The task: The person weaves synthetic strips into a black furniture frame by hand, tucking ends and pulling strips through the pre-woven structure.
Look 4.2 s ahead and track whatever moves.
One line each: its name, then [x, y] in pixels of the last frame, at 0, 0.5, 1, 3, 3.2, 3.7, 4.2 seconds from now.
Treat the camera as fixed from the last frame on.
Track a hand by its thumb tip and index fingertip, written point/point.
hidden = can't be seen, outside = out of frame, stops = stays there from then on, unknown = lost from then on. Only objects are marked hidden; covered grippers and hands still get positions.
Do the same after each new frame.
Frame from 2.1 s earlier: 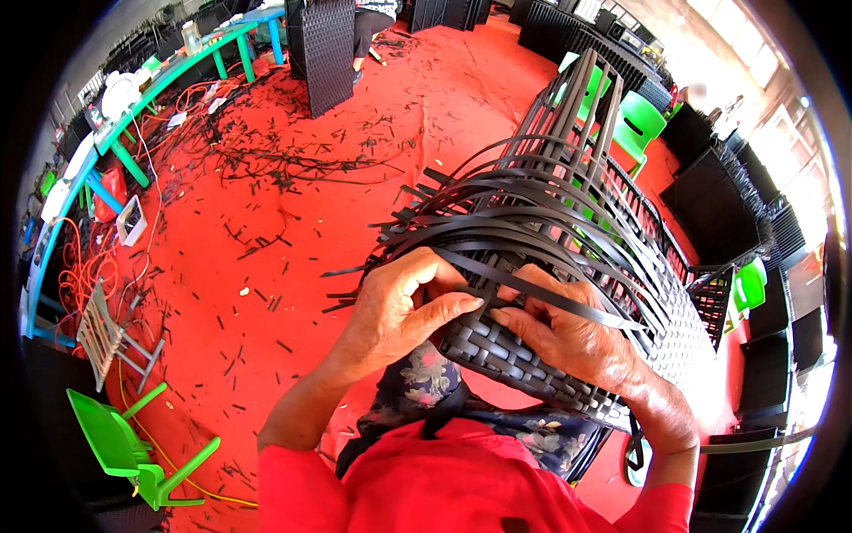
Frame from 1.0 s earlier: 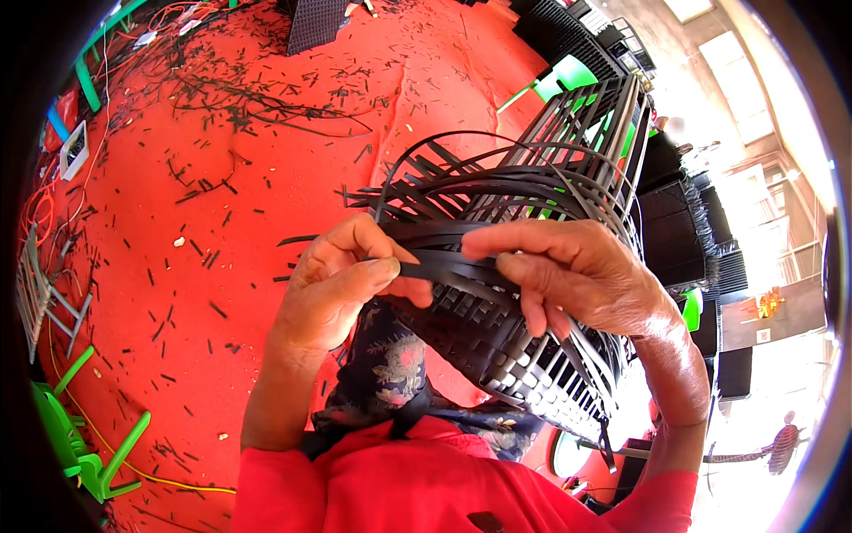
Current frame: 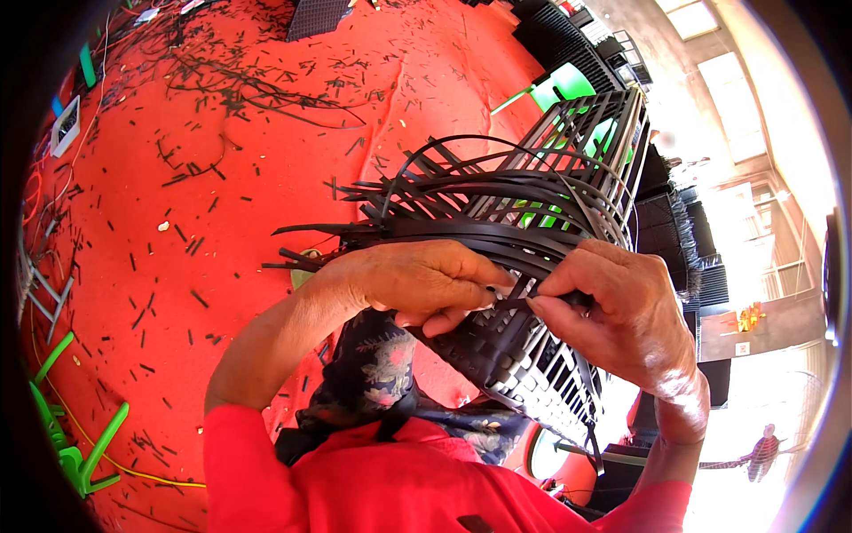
black synthetic weaving strip: [516, 302] [530, 295] [524, 303] [466, 270] [480, 272] [472, 278] [447, 272]
left hand: [489, 302]/[508, 295] [487, 290]/[499, 298] [495, 307]/[504, 316] [455, 267]/[464, 286] [461, 292]/[481, 280] [456, 306]/[460, 298] [424, 263]/[414, 270]
right hand: [549, 302]/[562, 292] [558, 297]/[573, 291] [553, 290]/[567, 286] [494, 262]/[486, 253] [504, 270]/[504, 264] [495, 279]/[494, 273] [477, 265]/[470, 252]

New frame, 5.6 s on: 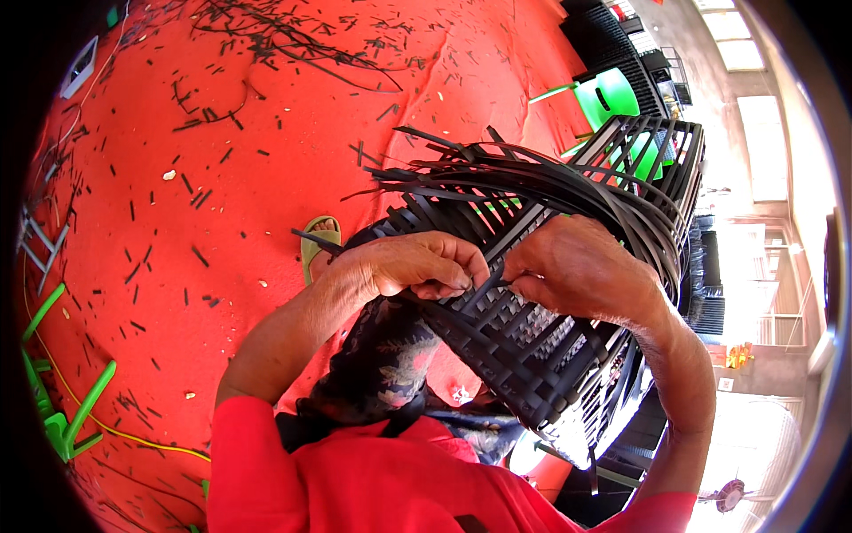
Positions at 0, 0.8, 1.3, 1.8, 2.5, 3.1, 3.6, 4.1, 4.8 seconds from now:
black woven furniture frame: [552, 266] [552, 266] [555, 297] [540, 321] [548, 319] [539, 320] [535, 317] stops
black synthetic weaving strip: [493, 282] [450, 258] [306, 200] hidden hidden hidden hidden hidden hidden
left hand: [470, 284]/[483, 289] [419, 235]/[412, 240] [205, 149]/[203, 158] [220, 139]/[224, 140] [580, 430]/[585, 428] [570, 408]/[581, 411] [574, 397]/[586, 400] stops
right hand: [526, 281]/[525, 279] [563, 447]/[580, 417] [547, 461]/[571, 447] [555, 463]/[566, 457] [571, 440]/[590, 430] [553, 446]/[574, 433] [561, 435]/[573, 429] [562, 437]/[568, 436] [559, 425]/[568, 422]

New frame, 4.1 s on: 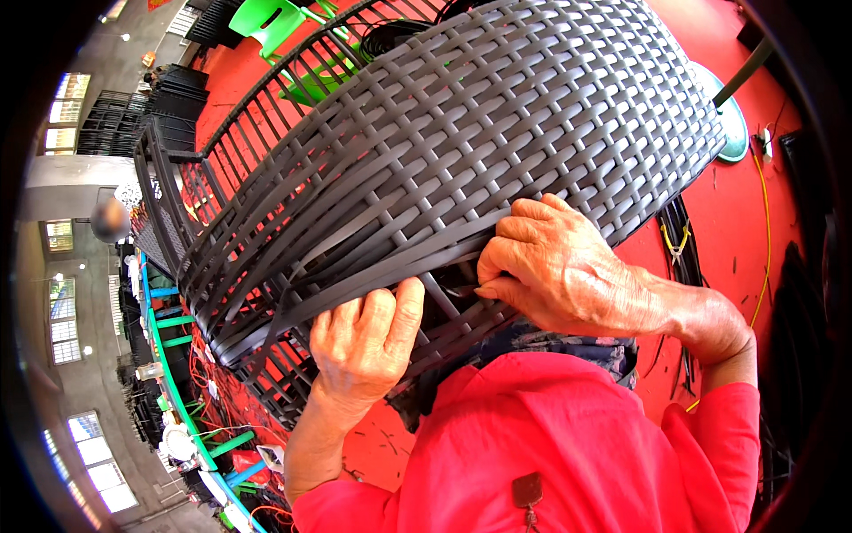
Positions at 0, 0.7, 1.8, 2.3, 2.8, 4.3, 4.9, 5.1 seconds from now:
black woven furniture frame: [439, 173] [432, 176] [429, 176] [429, 182] [399, 195] [359, 229] [340, 243] [321, 250]
left hand: [396, 296]/[404, 274] [405, 286]/[411, 264] [424, 308]/[417, 297] [417, 334]/[424, 315] [414, 329]/[404, 311] [340, 352]/[324, 333] [326, 381]/[304, 365] [320, 385]/[300, 373]
right hand: [492, 293]/[501, 276] [471, 288]/[472, 271] [475, 280]/[470, 271] [510, 331]/[483, 295] [456, 334]/[430, 304] [472, 350]/[427, 326] [436, 364]/[391, 336] [435, 365]/[389, 337]

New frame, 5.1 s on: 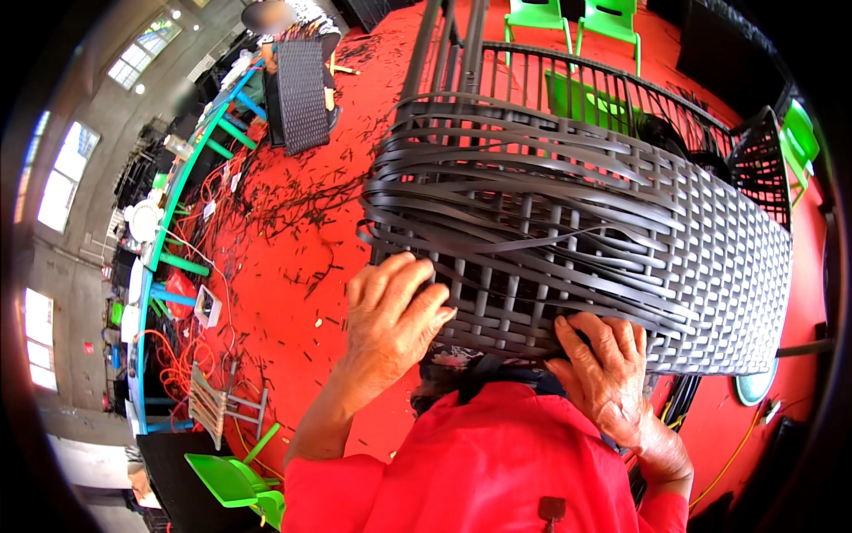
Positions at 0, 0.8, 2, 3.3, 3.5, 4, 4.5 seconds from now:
black woven furniture frame: [566, 220] [511, 202] [515, 202] [529, 211] [501, 212] [483, 214] [477, 208]
left hand: [441, 307]/[442, 283] [364, 276]/[381, 267] [406, 282]/[399, 279] [410, 331]/[382, 278] [425, 336]/[390, 289] [428, 356]/[405, 277] [433, 334]/[412, 277]
right hand: [554, 368]/[562, 322] [572, 366]/[597, 318] [592, 374]/[622, 324] [561, 376]/[587, 326] [560, 375]/[587, 323] [580, 376]/[607, 325] [591, 376]/[626, 327]

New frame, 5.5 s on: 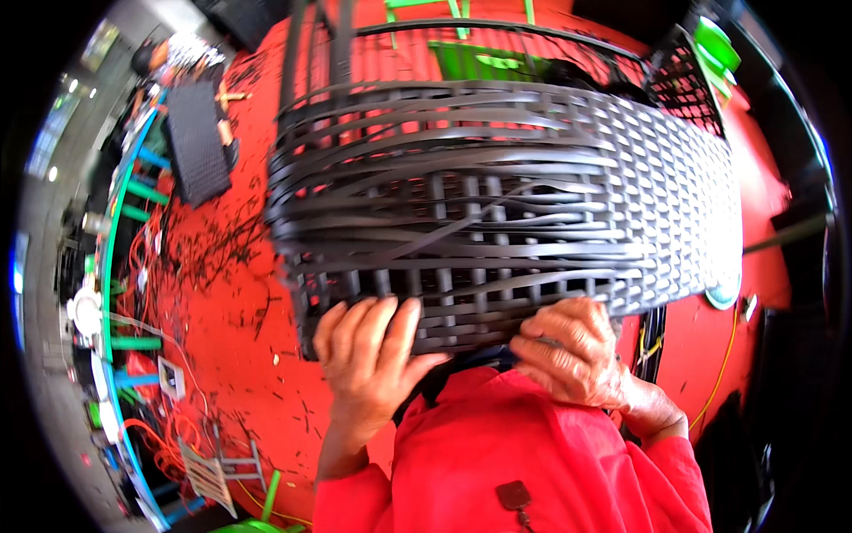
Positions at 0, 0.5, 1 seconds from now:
black woven furniture frame: [493, 193] [566, 192] [599, 193]
left hand: [441, 357]/[405, 309] [513, 349]/[502, 310] [524, 278]/[536, 264]
right hand: [524, 364]/[521, 340] [577, 346]/[592, 319] [581, 351]/[596, 331]

